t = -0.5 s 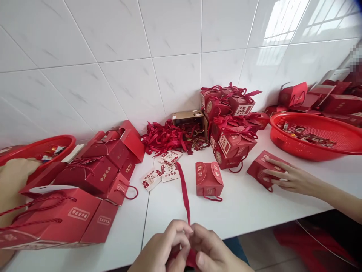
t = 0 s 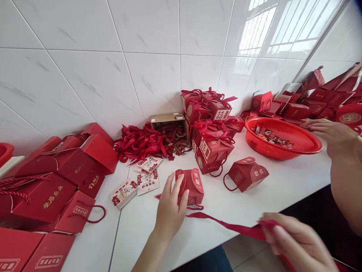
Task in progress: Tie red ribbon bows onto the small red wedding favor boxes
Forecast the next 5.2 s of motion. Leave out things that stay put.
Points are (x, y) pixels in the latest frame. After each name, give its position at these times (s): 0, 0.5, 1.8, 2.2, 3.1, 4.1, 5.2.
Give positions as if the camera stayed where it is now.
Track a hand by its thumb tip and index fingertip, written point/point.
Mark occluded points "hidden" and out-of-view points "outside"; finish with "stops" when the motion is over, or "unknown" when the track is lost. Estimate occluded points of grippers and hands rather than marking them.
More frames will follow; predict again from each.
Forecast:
small red favor box: (190, 187) (189, 208) (190, 208) (192, 209) stops
red satin ribbon: (200, 224) (248, 228) (216, 232) (217, 232) (215, 235) stops
left hand: (184, 191)/(182, 177) (173, 208)/(177, 187) (187, 205)/(193, 201) (188, 205)/(193, 202) stops

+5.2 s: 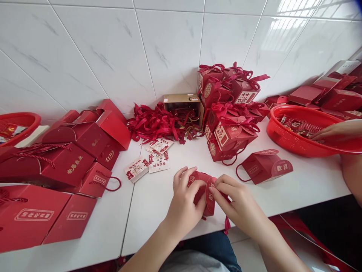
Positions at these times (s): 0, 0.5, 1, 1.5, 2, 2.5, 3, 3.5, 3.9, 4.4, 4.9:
small red favor box: (204, 193) (203, 193) (205, 200) (199, 194) (197, 196) (197, 196) (198, 193) (192, 196) stops
red satin ribbon: (227, 222) (225, 221) (216, 210) (246, 206) (214, 213) (212, 209) (201, 190) (203, 193) (204, 192) (192, 191) (199, 188)
left hand: (200, 190)/(206, 187) (202, 190)/(206, 188) (195, 176)/(198, 179) (183, 188)/(183, 185) (177, 186)/(176, 181) (173, 176)/(173, 186) (174, 180)/(174, 179) (175, 189)/(159, 205) (167, 188)/(164, 188) (160, 188)/(168, 180) (144, 184)/(152, 179)
right hand: (213, 188)/(216, 204) (213, 186)/(216, 201) (203, 181)/(199, 182) (291, 163)/(282, 165) (192, 175)/(197, 186) (191, 176)/(188, 177) (215, 197)/(209, 185) (213, 186)/(221, 197) (216, 183)/(217, 185) (219, 191)/(213, 211) (243, 185)/(243, 182)

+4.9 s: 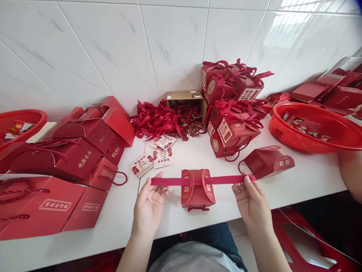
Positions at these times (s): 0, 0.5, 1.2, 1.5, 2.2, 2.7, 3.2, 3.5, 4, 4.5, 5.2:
red satin ribbon: (204, 181) (199, 187) (210, 191) (209, 190) (215, 157) (197, 168) (195, 181) (196, 182) stops
left hand: (151, 177)/(158, 172) (160, 158)/(168, 150) (179, 149)/(182, 156) (180, 151)/(186, 145) (208, 166)/(196, 162) (195, 162)/(192, 151) (142, 179)/(142, 175) (160, 185)/(162, 182) (187, 188)/(186, 182) (186, 186)/(174, 196) (186, 182)/(190, 193)
right hand: (246, 178)/(245, 175) (251, 157)/(248, 154) (241, 144)/(237, 145) (246, 140)/(242, 142) (213, 165)/(201, 161) (212, 168)/(196, 172) (253, 180)/(250, 180) (248, 182)/(247, 173) (204, 191)/(198, 180) (206, 191)/(214, 177) (213, 178)/(211, 186)

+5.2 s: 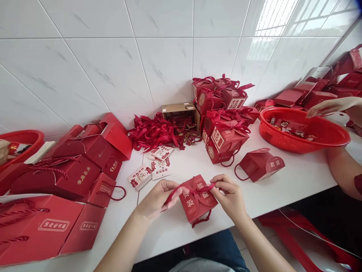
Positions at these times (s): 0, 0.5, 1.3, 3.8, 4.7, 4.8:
small red favor box: (197, 199) (198, 209) (191, 210) (248, 148) stops
red satin ribbon: (195, 192) (200, 197) (192, 204) (249, 138) stops
small red favor box: (261, 165) (261, 165) (261, 165) (262, 173) (200, 186) (200, 186)
red satin ribbon: hidden hidden hidden hidden (151, 147) (155, 153)
left hand: (184, 189)/(189, 201) (189, 200)/(203, 197) (183, 204)/(178, 211) (172, 205)/(166, 192) (154, 147)/(156, 148) (152, 165)/(154, 163)
right hand: (211, 184)/(209, 192) (204, 203)/(203, 204) (210, 204)/(215, 206) (266, 180)/(268, 155) unknown

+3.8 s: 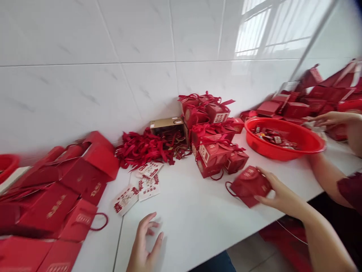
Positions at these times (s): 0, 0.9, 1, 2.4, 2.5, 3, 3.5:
small red favor box: (251, 187) (188, 208) (188, 208) (188, 208) (188, 208) (190, 211) (189, 214)
red satin ribbon: hidden (137, 167) (140, 176) (232, 218) (229, 217) (224, 216) (219, 219)
left hand: (160, 233)/(154, 217) (140, 168)/(143, 168) (136, 189)/(138, 187) unknown

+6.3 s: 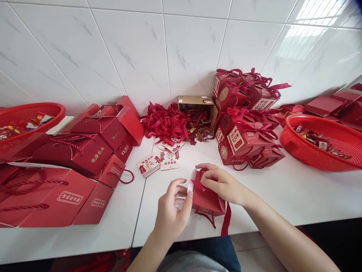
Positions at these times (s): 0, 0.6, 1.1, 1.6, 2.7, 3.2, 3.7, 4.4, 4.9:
red satin ribbon: (227, 215) (229, 218) (206, 189) (214, 188) (202, 185) (215, 188) (220, 189) (220, 195) (235, 195)
left hand: (191, 192)/(188, 183) (193, 181)/(192, 188) (166, 179)/(165, 177) (189, 182)/(184, 189) (180, 174)/(185, 173) (162, 178)/(168, 172) unknown
right hand: (201, 181)/(207, 194) (198, 182)/(199, 191) (229, 196)/(225, 187) (239, 183)/(235, 183) (237, 187)/(226, 189) (261, 190)/(264, 192) (270, 173)/(270, 170) (270, 164)/(264, 165) (265, 154)/(258, 158)

